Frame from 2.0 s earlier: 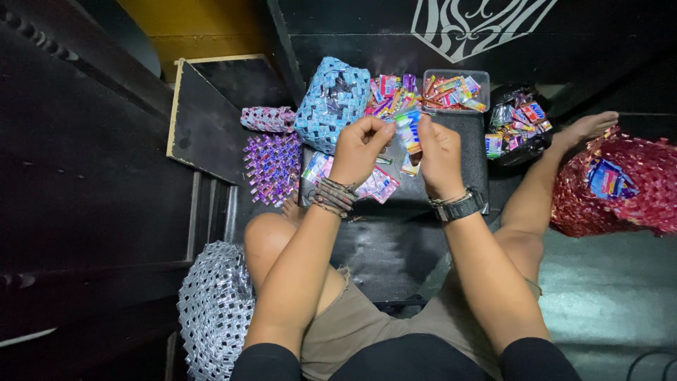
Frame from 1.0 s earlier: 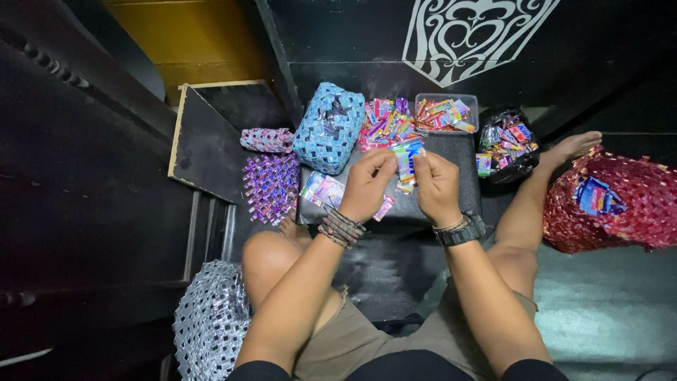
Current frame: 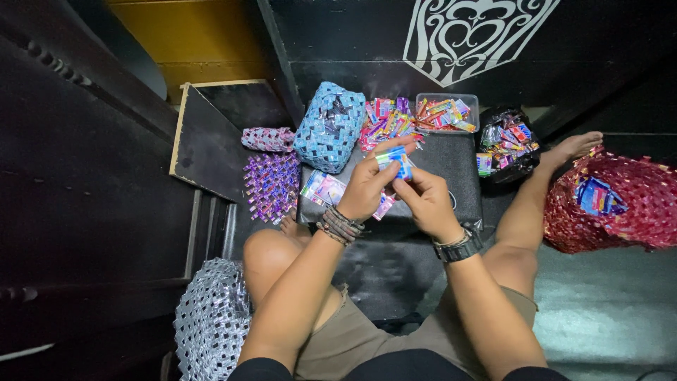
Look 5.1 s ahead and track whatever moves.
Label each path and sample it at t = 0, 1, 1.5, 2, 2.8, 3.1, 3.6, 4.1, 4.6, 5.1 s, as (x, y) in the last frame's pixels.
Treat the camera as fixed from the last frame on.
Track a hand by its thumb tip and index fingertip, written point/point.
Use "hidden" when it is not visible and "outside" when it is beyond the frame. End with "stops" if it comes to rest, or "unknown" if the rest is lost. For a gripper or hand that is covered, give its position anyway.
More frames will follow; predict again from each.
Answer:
blue printed sachet wrapper with silver lining: (395, 163) (367, 154) (385, 170) (391, 184) (388, 199) (391, 198) (391, 198) (394, 202) (394, 183) (381, 165)
black-handled scissors: (442, 195) (424, 186) (429, 189) (437, 197) (435, 222) (434, 221) (435, 221) (432, 221) (432, 195) (425, 195)
left hand: (400, 162)/(414, 155) (374, 147)/(385, 164) (395, 176)/(403, 184) (405, 195)/(400, 214) (395, 214)/(389, 227) (394, 215)/(394, 224) (401, 216)/(392, 234) (400, 219)/(389, 236) (403, 197)/(401, 212) (400, 173)/(403, 195)
right hand: (394, 181)/(393, 191) (431, 208)/(435, 194) (435, 219)/(442, 199) (436, 220)/(445, 198) (443, 255)/(427, 215) (441, 253)/(428, 218) (441, 251)/(431, 220) (436, 250)/(428, 219) (424, 211)/(438, 191) (426, 218)/(439, 193)

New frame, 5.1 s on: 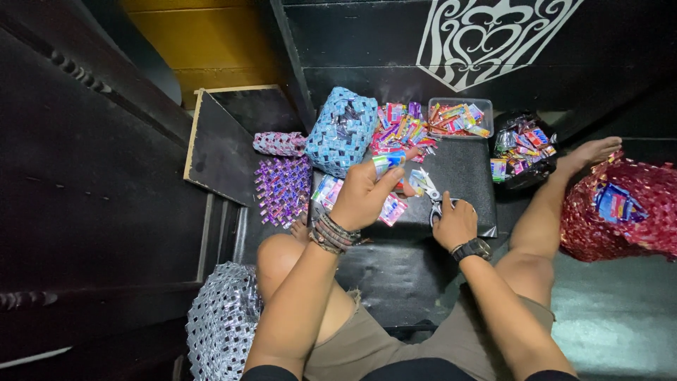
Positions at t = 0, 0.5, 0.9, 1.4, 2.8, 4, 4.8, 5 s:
blue printed sachet wrapper with silver lining: (389, 163) (388, 159) (397, 160) (411, 162) (387, 157) (389, 173) (394, 186) (396, 186)
black-handled scissors: (434, 196) (444, 201) (462, 209) (462, 209) hidden (442, 199) (436, 210) (438, 210)
left hand: (409, 171)/(412, 193) (409, 164)/(418, 153) (415, 179)/(422, 151) (416, 181)/(423, 158) (398, 154)/(403, 166) (401, 170)/(404, 192) (401, 190)/(397, 209) (403, 190)/(400, 209)
right hand: (434, 219)/(447, 193) (419, 183)/(424, 162) (408, 171)/(413, 147) (427, 157)/(425, 161) (399, 172)/(396, 180) (449, 225)/(457, 200) (435, 236)/(430, 200) (437, 236)/(432, 201)

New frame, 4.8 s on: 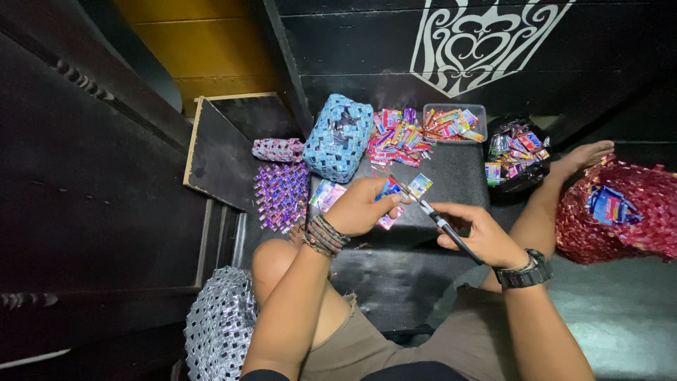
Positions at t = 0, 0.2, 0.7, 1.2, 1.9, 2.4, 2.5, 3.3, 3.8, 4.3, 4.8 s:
blue printed sachet wrapper with silver lining: (391, 190) (393, 191) (394, 192) (394, 192) (394, 183) (384, 170) (382, 161) (397, 167) (402, 181) (409, 174) (417, 172)
black-handled scissors: (434, 215) (435, 214) (433, 214) (435, 214) (437, 204) (424, 202) (424, 204) (421, 205) (415, 206) stops
left hand: (399, 195)/(394, 214) (400, 195)/(397, 213) (400, 195)/(396, 214) (400, 195)/(396, 215) (397, 189)/(399, 204) (391, 177)/(396, 173) (397, 175)/(399, 164) (403, 186)/(407, 171) (395, 179)/(398, 158) (396, 173)/(401, 167) (405, 180)/(414, 178)
right hand: (433, 240)/(427, 205) (435, 240)/(430, 206) (433, 241)/(428, 207) (431, 241)/(427, 210) (429, 218)/(433, 196) (432, 223)/(439, 201) (433, 222)/(437, 200) (401, 178)/(398, 179) (413, 182)/(411, 191) (403, 187)/(418, 165) (423, 177)/(425, 166)

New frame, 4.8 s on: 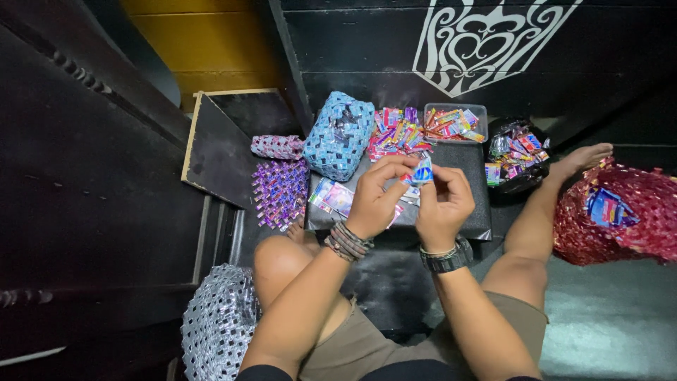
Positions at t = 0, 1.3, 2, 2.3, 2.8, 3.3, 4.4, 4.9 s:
blue printed sachet wrapper with silver lining: (420, 171) (402, 201) (402, 215) (415, 182) (423, 182) (423, 188) (420, 189) (416, 182)
left hand: (407, 180)/(416, 178) (404, 183)/(399, 201) (413, 185)/(417, 200) (403, 177)/(397, 180) (421, 187)/(418, 191) (425, 192)/(413, 200) (421, 195)/(411, 205) (407, 182)/(403, 193)
right hand: (426, 177)/(427, 166) (416, 195)/(412, 210) (417, 211)/(426, 227) (425, 188)/(422, 200) (424, 189)/(426, 192) (419, 193)/(426, 201) (421, 193)/(426, 210) (414, 196)/(416, 200)

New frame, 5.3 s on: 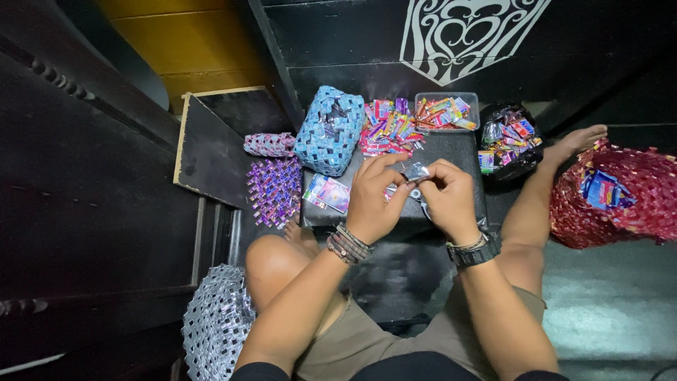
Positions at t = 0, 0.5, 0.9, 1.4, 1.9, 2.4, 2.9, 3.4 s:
blue printed sachet wrapper with silver lining: (415, 173) (414, 181) (409, 182) (385, 162) (414, 169) (410, 172) (399, 168) (407, 172)
left hand: (412, 183)/(403, 188) (414, 182)/(408, 190) (403, 177)/(399, 187) (377, 160)/(376, 174) (408, 183)/(401, 181) (404, 181)/(398, 185) (392, 171)/(390, 177) (397, 169)/(395, 178)
right hand: (420, 178)/(416, 183) (417, 186)/(420, 192) (410, 188)/(413, 194) (414, 184)/(407, 175) (421, 176)/(422, 188) (409, 178)/(414, 187) (416, 179)/(412, 175) (414, 172)/(413, 187)

